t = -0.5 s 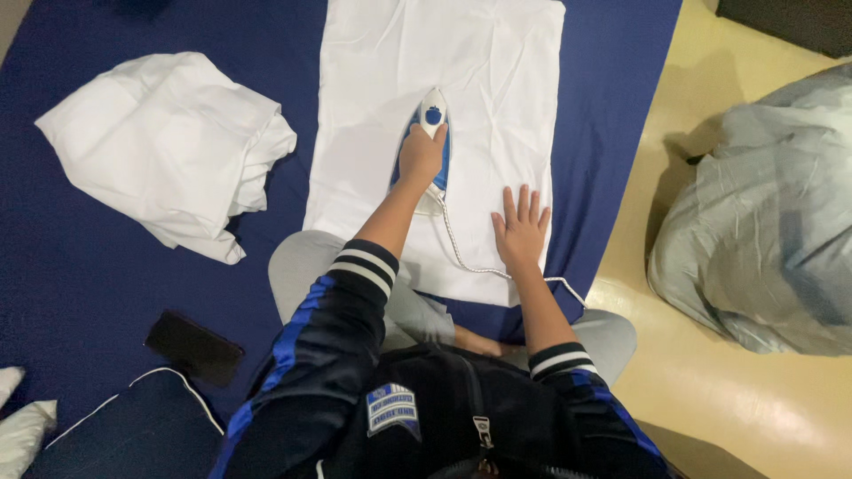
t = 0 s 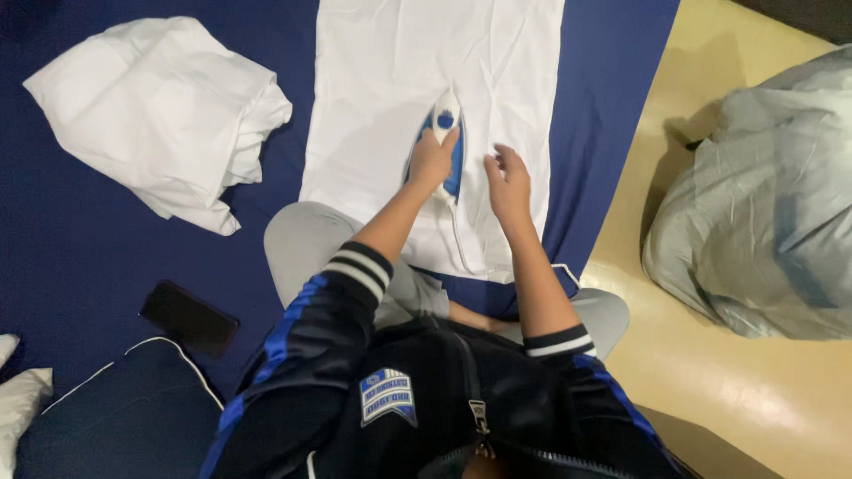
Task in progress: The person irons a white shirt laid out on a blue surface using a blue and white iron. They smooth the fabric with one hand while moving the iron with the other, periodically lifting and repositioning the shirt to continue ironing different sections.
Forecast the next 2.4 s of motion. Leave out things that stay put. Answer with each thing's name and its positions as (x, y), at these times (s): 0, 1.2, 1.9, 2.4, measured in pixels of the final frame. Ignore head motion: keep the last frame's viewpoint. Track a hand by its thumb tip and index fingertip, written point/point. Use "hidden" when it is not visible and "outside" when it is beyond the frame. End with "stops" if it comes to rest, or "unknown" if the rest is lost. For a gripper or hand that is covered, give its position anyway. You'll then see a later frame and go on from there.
blue and white iron: (438, 148) (473, 135) (471, 155) (468, 139)
left hand: (458, 132)/(441, 147) (398, 189)/(393, 160) (395, 192)/(388, 159) (402, 190)/(393, 155)
right hand: (484, 159)/(495, 147) (480, 132)/(491, 101) (466, 141)/(491, 123) (465, 130)/(497, 92)

